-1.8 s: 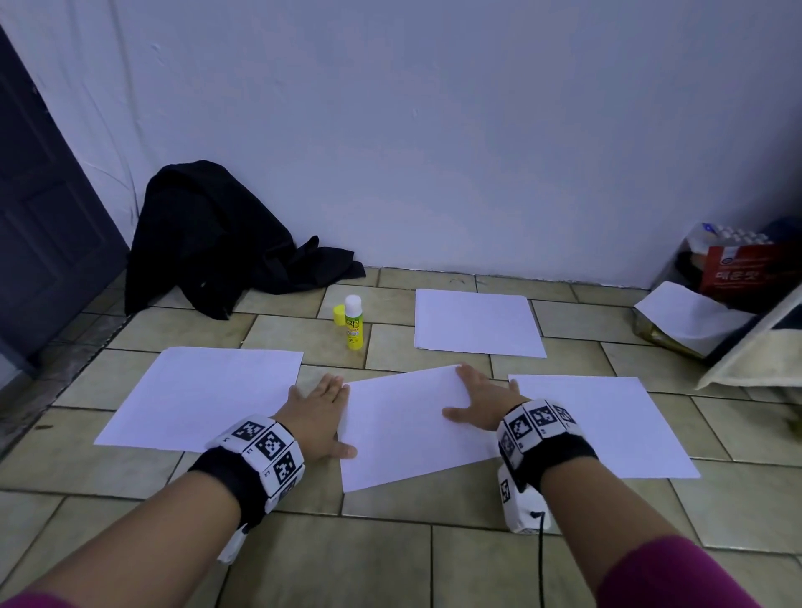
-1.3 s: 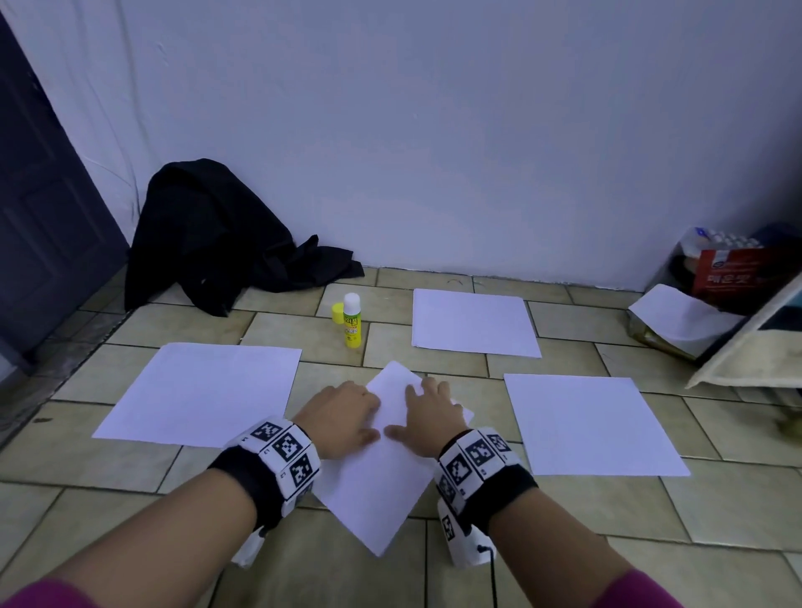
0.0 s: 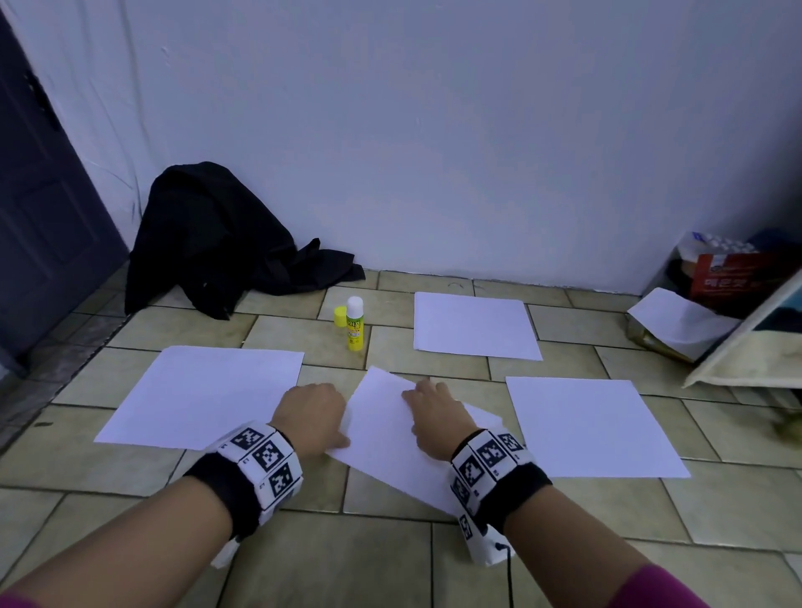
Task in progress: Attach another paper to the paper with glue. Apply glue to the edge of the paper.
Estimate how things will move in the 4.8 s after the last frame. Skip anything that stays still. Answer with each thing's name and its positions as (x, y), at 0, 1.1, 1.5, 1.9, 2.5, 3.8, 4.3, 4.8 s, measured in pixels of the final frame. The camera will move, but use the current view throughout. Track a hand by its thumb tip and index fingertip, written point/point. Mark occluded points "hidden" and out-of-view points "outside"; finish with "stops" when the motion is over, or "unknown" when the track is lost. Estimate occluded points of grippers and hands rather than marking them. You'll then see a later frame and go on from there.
white paper sheet: (411, 441) (416, 431) (456, 379) (495, 305) (476, 323) stops
left hand: (351, 435)/(332, 419) (340, 475)/(355, 382) (346, 464)/(356, 385) (342, 466)/(355, 384) (339, 468)/(355, 386) (346, 460)/(352, 384) (302, 426)/(278, 361) (244, 398)/(236, 385)
right hand: (419, 422)/(409, 396) (462, 446)/(465, 405) (516, 398)/(499, 370) (543, 329)/(531, 302) (531, 334)/(511, 324) (500, 507)/(538, 405) stops

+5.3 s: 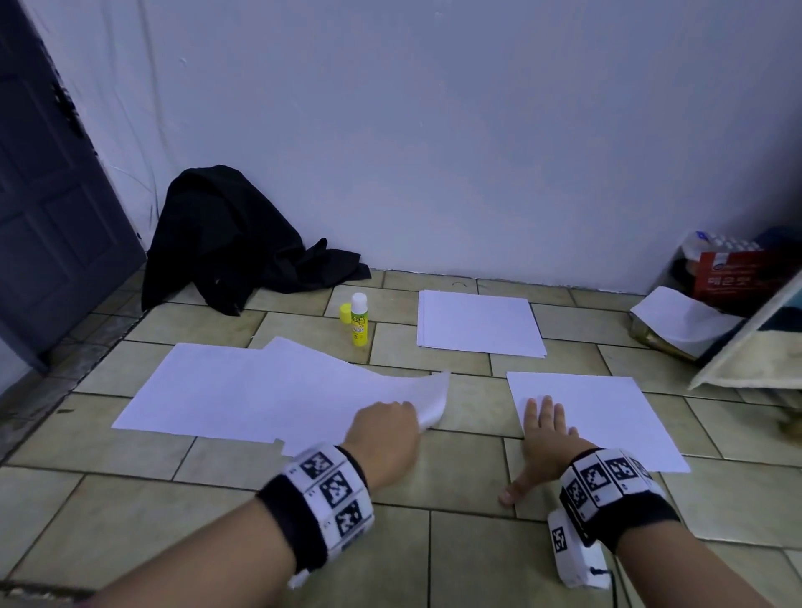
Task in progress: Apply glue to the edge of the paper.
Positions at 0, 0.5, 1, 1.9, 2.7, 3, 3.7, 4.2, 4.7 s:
white paper sheet: (366, 411) (409, 422) (432, 419) (436, 416) (438, 416) (438, 416) (434, 411) (412, 415) (410, 413)
white paper sheet: (298, 395) (315, 392) (308, 397) (300, 391) (226, 383) (217, 388) stops
left hand: (404, 423)/(401, 416) (425, 415)/(416, 397) (324, 394)/(296, 357) (332, 425)/(306, 373) (282, 403)/(241, 399) (285, 405)/(248, 387) (394, 445)/(394, 393) (368, 453)/(386, 394) (368, 453)/(388, 391)
right hand: (498, 499)/(537, 397) (458, 417)/(493, 369) (465, 468)/(467, 394) (402, 465)/(415, 395) (401, 460)/(416, 393) (401, 460)/(415, 393) (404, 434)/(413, 395) (371, 343)/(386, 328) (370, 307)/(390, 320)

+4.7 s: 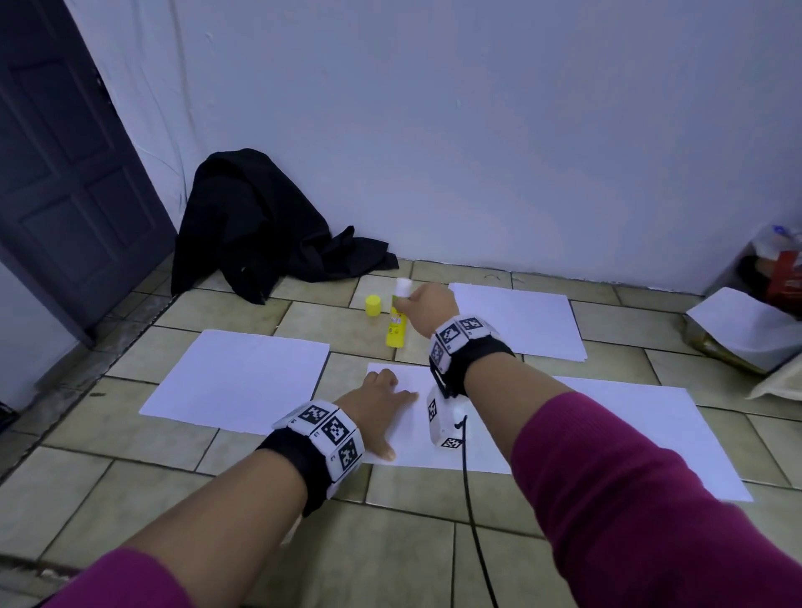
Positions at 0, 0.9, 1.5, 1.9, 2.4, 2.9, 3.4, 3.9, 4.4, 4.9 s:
white paper sheet: (436, 415) (441, 414) (438, 413) (438, 413) (428, 428) (445, 436) (447, 435) (447, 435) (432, 417) (421, 423)
yellow glue stick: (399, 313) (518, 350) (505, 352) (512, 409) (548, 373) (502, 348) (479, 355) (508, 424) (531, 407) (508, 351)
left hand: (391, 455)/(413, 391) (432, 395)/(446, 374) (453, 429)/(478, 396) (453, 431)/(470, 397) (426, 428)/(436, 384) (436, 430)/(441, 390) (438, 426)/(438, 385) (439, 432)/(441, 383) (422, 420)/(415, 374) (430, 437)/(441, 401)
right hand: (397, 301)/(418, 316) (513, 350)/(522, 339) (503, 358)/(506, 344) (509, 419)/(510, 407) (542, 374)/(551, 372) (496, 344)/(506, 343) (474, 350)/(485, 344) (505, 429)/(511, 418) (527, 401)/(537, 400) (508, 351)/(514, 340)

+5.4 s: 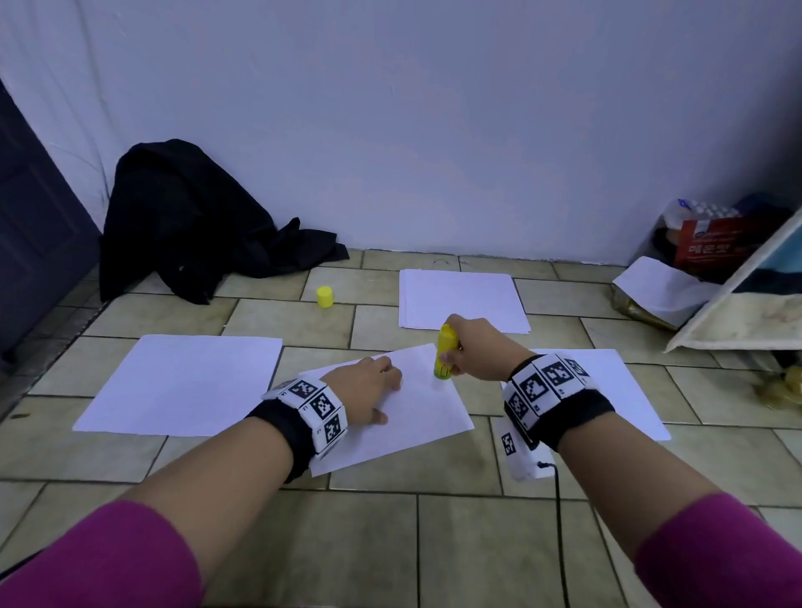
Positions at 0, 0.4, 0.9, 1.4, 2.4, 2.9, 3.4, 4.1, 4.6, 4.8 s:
white paper sheet: (380, 406) (385, 409) (410, 411) (410, 411) (414, 406) stops
yellow glue stick: (446, 352) (471, 377) (448, 333) (389, 323) (500, 331) (411, 312) (356, 302) (337, 306) stops
left hand: (388, 417)/(396, 380) (370, 401)/(407, 378) (384, 415)/(383, 382) (383, 417)/(380, 380) (353, 405)/(364, 373) (348, 407)/(345, 366) (342, 415)/(345, 367) (345, 416)/(346, 365) (340, 435)/(344, 366) (340, 434)/(345, 366)
right hand: (443, 352)/(447, 337) (465, 377)/(467, 363) (442, 332)/(451, 321) (391, 326)/(392, 311) (501, 332)/(512, 323) (410, 306)/(400, 310) (352, 314)/(356, 300) (334, 319)/(355, 299) (508, 434)/(529, 347) (522, 441)/(550, 362)

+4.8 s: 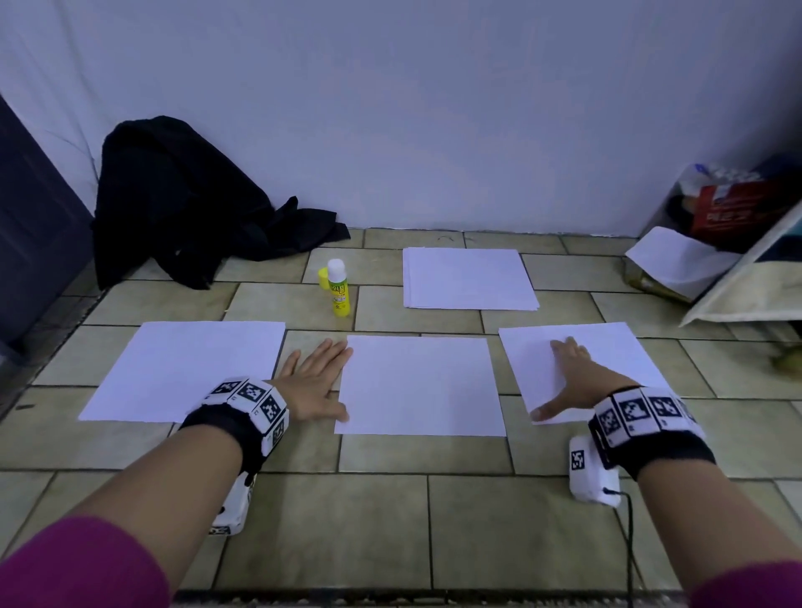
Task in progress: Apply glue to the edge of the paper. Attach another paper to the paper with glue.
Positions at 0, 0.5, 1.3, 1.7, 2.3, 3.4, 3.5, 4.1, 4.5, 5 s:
white paper sheet: (586, 371) (585, 372) (574, 336) (521, 322) (405, 342) (401, 350) (401, 351) (401, 353) (400, 355) (398, 359)
right hand: (532, 419)/(559, 338) (534, 399)/(556, 334) (568, 346)/(566, 335) (504, 333)/(518, 311) (388, 359)/(407, 345) (383, 368)/(402, 355) (383, 368)/(402, 355) (385, 371)/(403, 357) (381, 374)/(402, 360) (378, 376)/(406, 354)

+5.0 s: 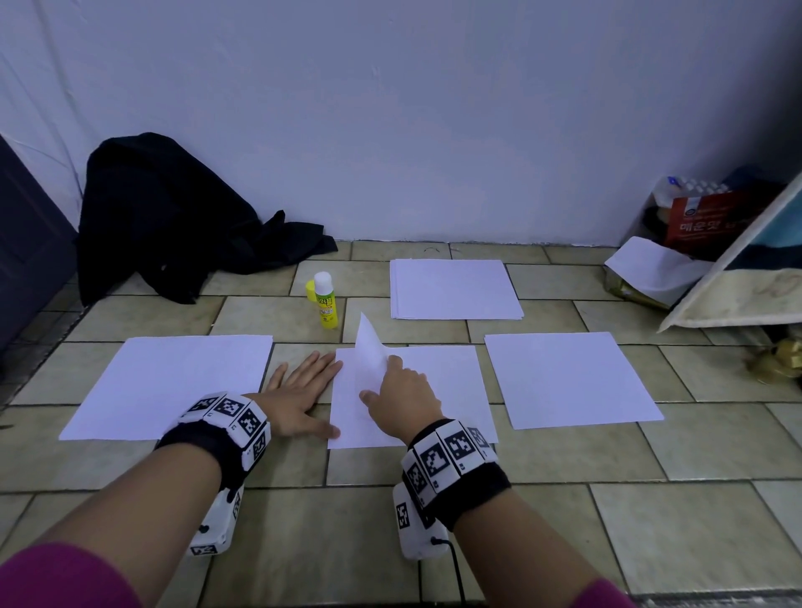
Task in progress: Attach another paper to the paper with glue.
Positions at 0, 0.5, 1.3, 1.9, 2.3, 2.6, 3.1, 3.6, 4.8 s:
white paper sheet: (385, 370) (393, 392) (411, 395) (410, 394) (410, 394) (405, 395) (399, 405) (390, 433) (394, 447)
left hand: (342, 433)/(342, 360) (341, 434)/(334, 355) (347, 432)/(333, 355) (341, 439)/(347, 355) (337, 437)/(346, 354) (336, 437)/(345, 355) (346, 447)/(335, 380) (359, 405)/(360, 397) (360, 403)/(334, 382)
right hand: (365, 388)/(393, 365) (361, 401)/(376, 385) (367, 425)/(378, 382) (367, 415)/(376, 367) (358, 418)/(347, 357) (410, 410)/(423, 348) (440, 394)/(447, 373) (351, 425)/(374, 381) (391, 429)/(408, 402)

